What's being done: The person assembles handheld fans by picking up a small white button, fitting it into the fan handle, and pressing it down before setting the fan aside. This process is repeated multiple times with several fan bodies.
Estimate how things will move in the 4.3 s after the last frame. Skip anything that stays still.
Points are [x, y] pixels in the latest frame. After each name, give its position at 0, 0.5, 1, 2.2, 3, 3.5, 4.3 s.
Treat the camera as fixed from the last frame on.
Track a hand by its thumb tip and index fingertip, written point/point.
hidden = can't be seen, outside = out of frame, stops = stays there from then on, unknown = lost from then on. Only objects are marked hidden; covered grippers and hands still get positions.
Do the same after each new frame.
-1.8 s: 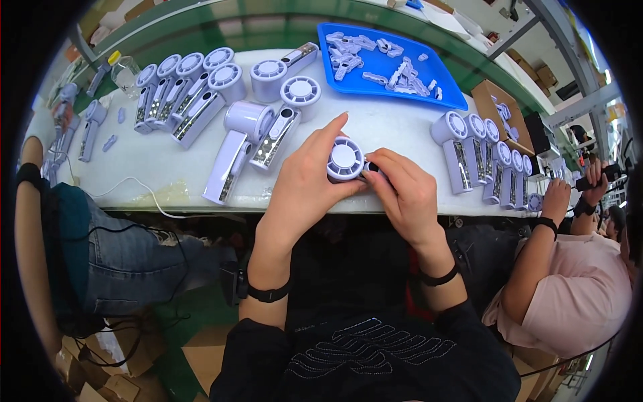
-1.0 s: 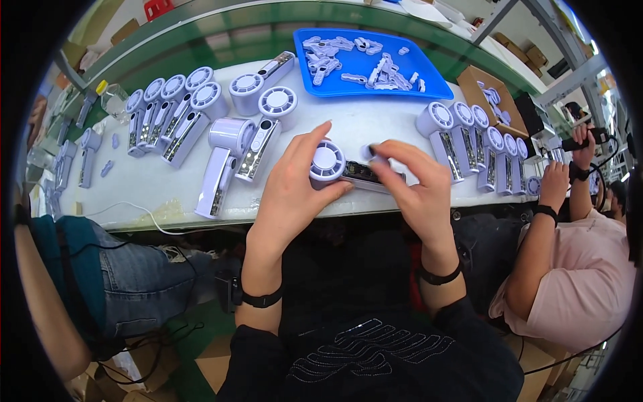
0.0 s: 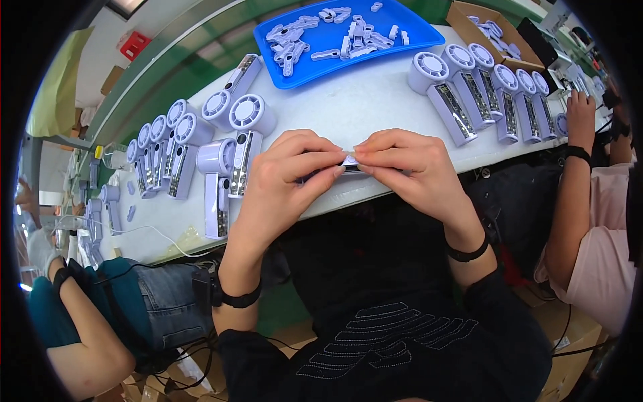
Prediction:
lavender handheld fan: [342, 169] [343, 177] [344, 177] [304, 217] [298, 222] [172, 189] [168, 216]
small white button piece: [349, 160] [351, 169] [353, 167] [336, 241] [326, 255] hidden hidden
left hand: [334, 173]/[336, 156] [336, 182]/[341, 164] [333, 179]/[337, 162] [311, 251]/[321, 177] [322, 249]/[295, 188] [168, 192]/[162, 197] [159, 207]/[144, 229]
right hand: [371, 168]/[359, 157] [368, 177]/[359, 163] [369, 178]/[363, 152] [343, 241]/[348, 205] [326, 265]/[317, 224] [320, 58]/[316, 47] [460, 83]/[462, 52]

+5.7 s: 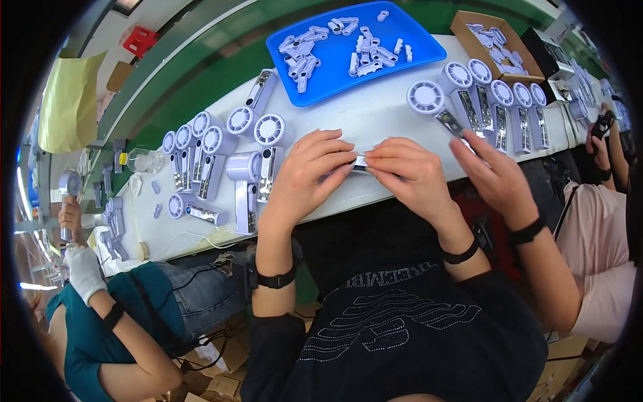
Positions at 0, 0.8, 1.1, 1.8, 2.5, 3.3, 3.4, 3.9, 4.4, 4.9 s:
lavender handheld fan: [352, 166] [354, 168] [350, 162] [351, 165] [356, 168] [356, 168] [355, 168] [360, 171] [350, 161] [337, 205]
small white button piece: [360, 161] [362, 163] [360, 160] [364, 159] [363, 159] [362, 160] [362, 161] [366, 166] [364, 161] [362, 216]
left hand: [344, 169]/[347, 149] [347, 176]/[352, 163] [352, 174]/[354, 151] [365, 174]/[365, 149] [350, 168]/[355, 154] [348, 168]/[354, 156] [348, 168]/[353, 157] [348, 174]/[354, 164] [348, 177]/[359, 156] [348, 214]/[347, 180]
right hand: [374, 169]/[370, 159] [373, 173]/[369, 159] [374, 168]/[371, 154] [379, 165]/[376, 153] [375, 169]/[372, 157] [376, 172]/[371, 160] [376, 173]/[371, 161] [376, 177]/[372, 165] [376, 180]/[373, 160] [371, 220]/[380, 208]

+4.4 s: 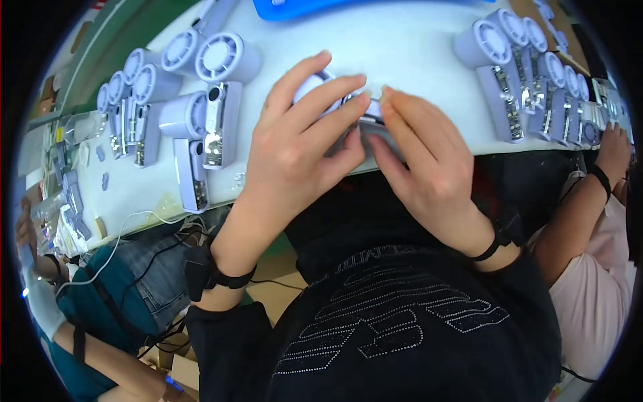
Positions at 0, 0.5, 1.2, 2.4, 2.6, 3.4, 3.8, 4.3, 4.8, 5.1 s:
lavender handheld fan: [347, 106] [326, 178] [315, 199] [129, 187] [135, 195] [135, 195] [135, 195] [135, 195] [135, 195] hidden
lavender handheld fan: [492, 76] [492, 76] [492, 76] [492, 76] [492, 76] [354, 106] [338, 118] [352, 123] stops
small white button piece: [370, 108] [364, 200] [352, 240] hidden hidden hidden hidden hidden hidden hidden
small white button piece: hidden hidden hidden hidden hidden [426, 125] [354, 110] [366, 122] stops
left hand: [341, 128]/[363, 101] [344, 203]/[343, 139] [352, 259]/[376, 189] [127, 158]/[110, 178] [207, 72]/[171, 71] [345, 129]/[321, 68] [338, 128]/[340, 93] [343, 131]/[353, 117] [337, 129]/[347, 114] [339, 128]/[346, 114]
right hand: [384, 137]/[385, 110] [374, 200]/[399, 198] [338, 265]/[328, 226] outside outside [431, 134]/[441, 114] [373, 123]/[365, 105] [381, 135]/[376, 119] [387, 136]/[381, 122] [389, 133]/[388, 117]

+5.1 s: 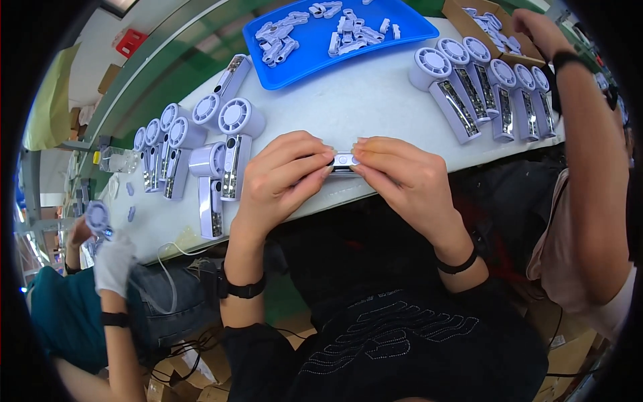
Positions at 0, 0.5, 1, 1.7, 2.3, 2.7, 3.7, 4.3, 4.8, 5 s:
lavender handheld fan: [337, 166] [333, 170] [329, 157] [326, 190] [331, 195] [323, 208] [344, 227] [317, 236] [225, 200] [311, 154]
small white button piece: [344, 160] [342, 163] [348, 159] [357, 234] [355, 241] [350, 257] hidden hidden [218, 220] [306, 167]
left hand: [324, 169]/[327, 155] [329, 182]/[334, 161] [315, 183]/[289, 157] [353, 237]/[340, 170] [353, 237]/[342, 183] [349, 243]/[346, 202] [369, 257]/[366, 219] [341, 288]/[328, 249] [232, 209]/[218, 197] [317, 166]/[289, 155]
right hand: [361, 166]/[357, 153] [360, 177]/[355, 160] [368, 182]/[367, 160] [352, 247]/[352, 209] [342, 260]/[345, 232] [335, 275]/[340, 258] [343, 289]/[351, 263] [338, 301]/[344, 271] outside outside

